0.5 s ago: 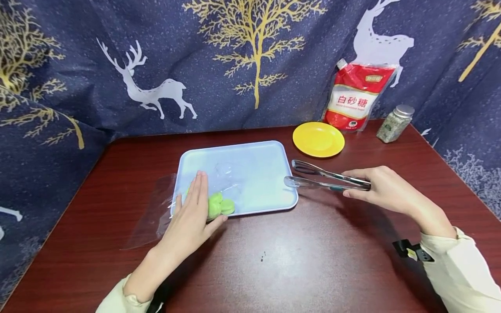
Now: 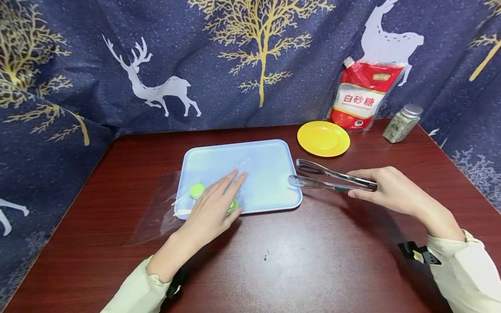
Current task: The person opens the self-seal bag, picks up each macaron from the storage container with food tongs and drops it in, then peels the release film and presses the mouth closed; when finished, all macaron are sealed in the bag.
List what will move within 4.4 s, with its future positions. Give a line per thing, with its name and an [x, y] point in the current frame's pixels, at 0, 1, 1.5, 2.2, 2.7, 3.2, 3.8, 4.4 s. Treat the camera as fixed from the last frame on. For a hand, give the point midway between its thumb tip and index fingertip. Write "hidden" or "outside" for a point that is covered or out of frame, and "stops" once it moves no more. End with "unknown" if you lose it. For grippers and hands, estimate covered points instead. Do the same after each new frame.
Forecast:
clear plastic bag of macarons: [185, 203] [212, 192] [179, 177] [106, 169] [118, 157] [136, 190] [149, 198] [144, 203]
metal food tongs: [334, 179] [335, 178] [335, 178] [337, 176] [338, 175] [341, 175] [346, 177] [343, 180]
left hand: [243, 192] [215, 173] [155, 142] [51, 105] [84, 107] [189, 177] [199, 216] [203, 230]
right hand: [347, 186] [348, 186] [348, 186] [351, 185] [353, 183] [357, 182] [365, 187] [361, 186]

